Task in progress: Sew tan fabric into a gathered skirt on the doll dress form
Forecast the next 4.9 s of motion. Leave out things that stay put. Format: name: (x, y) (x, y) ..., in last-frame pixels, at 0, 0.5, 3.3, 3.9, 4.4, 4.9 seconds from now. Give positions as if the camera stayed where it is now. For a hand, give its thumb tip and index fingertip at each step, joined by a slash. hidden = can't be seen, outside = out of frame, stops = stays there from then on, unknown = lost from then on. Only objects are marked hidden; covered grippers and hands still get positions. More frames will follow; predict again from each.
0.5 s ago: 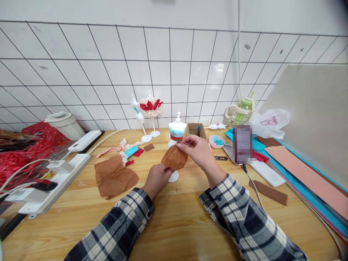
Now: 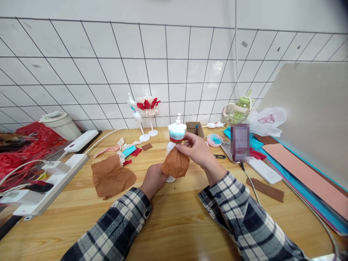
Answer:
white doll dress form with tan skirt: (176, 147) (176, 149) (147, 155) (157, 157) stops
left hand: (169, 170)/(170, 173) (169, 166)/(173, 165) unknown
right hand: (176, 146)/(176, 140) (177, 144)/(177, 140) (179, 169)/(167, 167) (161, 183)/(161, 180) (167, 182)/(168, 169) (157, 181)/(159, 167)

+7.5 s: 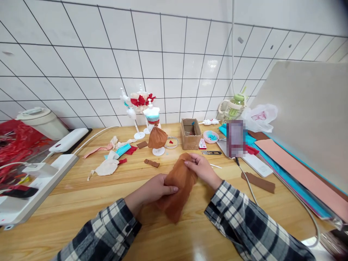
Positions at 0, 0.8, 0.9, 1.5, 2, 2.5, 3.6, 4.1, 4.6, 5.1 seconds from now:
large tan fabric piece: (178, 186) (163, 178) (162, 175) (165, 172) (162, 169) (163, 172) stops
small black thread snips: (212, 153) (208, 152) (202, 149) (185, 176) (184, 176) (183, 178) (182, 178) (181, 176) stops
left hand: (180, 191)/(182, 186) (163, 178)/(167, 173) (162, 173)/(164, 168) (166, 178)/(166, 165) (165, 174)/(162, 159) (168, 177)/(165, 163) (166, 171)/(160, 157) (166, 172)/(159, 156) (165, 171)/(161, 157) (166, 171)/(159, 155)
right hand: (185, 162)/(183, 158) (209, 153)/(207, 151) (203, 153)/(201, 151) (182, 166)/(181, 184) (181, 169)/(181, 185) (179, 169)/(180, 187) (177, 170)/(181, 184) stops

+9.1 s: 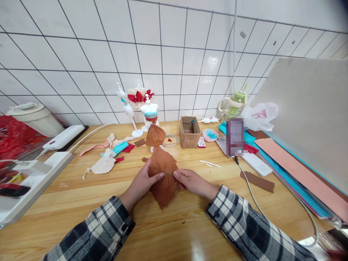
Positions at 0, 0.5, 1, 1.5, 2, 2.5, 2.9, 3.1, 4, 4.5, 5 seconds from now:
left hand: (165, 173)/(159, 156) (168, 177)/(164, 165) (167, 176)/(164, 159) (166, 173)/(166, 167) (166, 174)/(166, 165) (167, 175)/(165, 164) (165, 174)/(164, 166) (167, 176)/(166, 167) stops

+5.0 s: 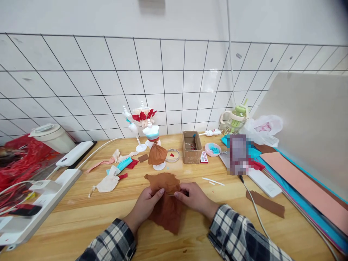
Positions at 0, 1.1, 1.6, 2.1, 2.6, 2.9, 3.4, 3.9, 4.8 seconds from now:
large tan fabric piece: (166, 201) (165, 198) (165, 198) (168, 204) (163, 201) (166, 216) (169, 202) stops
small black thread snips: hidden (178, 199) (183, 200) (184, 191) (185, 183) (182, 189) (192, 179) (177, 201) (172, 198)
left hand: (165, 190)/(170, 188) (166, 198)/(167, 188) (167, 197)/(166, 189) (168, 201)/(169, 189) (163, 190)/(166, 184) (166, 208)/(171, 198) (165, 207)/(172, 198) (166, 196)/(170, 187) (171, 199)/(171, 188)
right hand: (174, 194)/(180, 200) (181, 193)/(180, 202) (181, 200)/(180, 204) (177, 187)/(182, 199) (183, 185)/(185, 178) (174, 194)/(173, 187) (185, 181)/(185, 177) (176, 195)/(176, 207) (173, 197)/(175, 208)

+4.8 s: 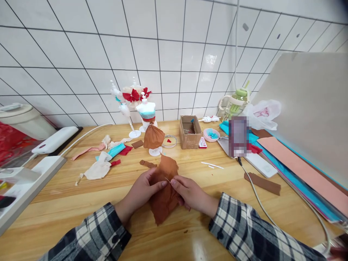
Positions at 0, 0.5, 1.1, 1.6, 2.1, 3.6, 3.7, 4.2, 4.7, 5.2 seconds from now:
large tan fabric piece: (165, 188) (165, 189) (165, 189) (165, 191) (166, 191) (167, 197) (167, 197) (166, 197) (165, 199) (164, 201)
left hand: (168, 183)/(169, 173) (167, 182)/(168, 170) (164, 178)/(162, 165) (166, 183)/(164, 168) (163, 179)/(164, 168) (165, 182)/(168, 173) (165, 182)/(168, 173) (165, 183)/(168, 172) (166, 183)/(168, 171) (169, 185)/(173, 179)

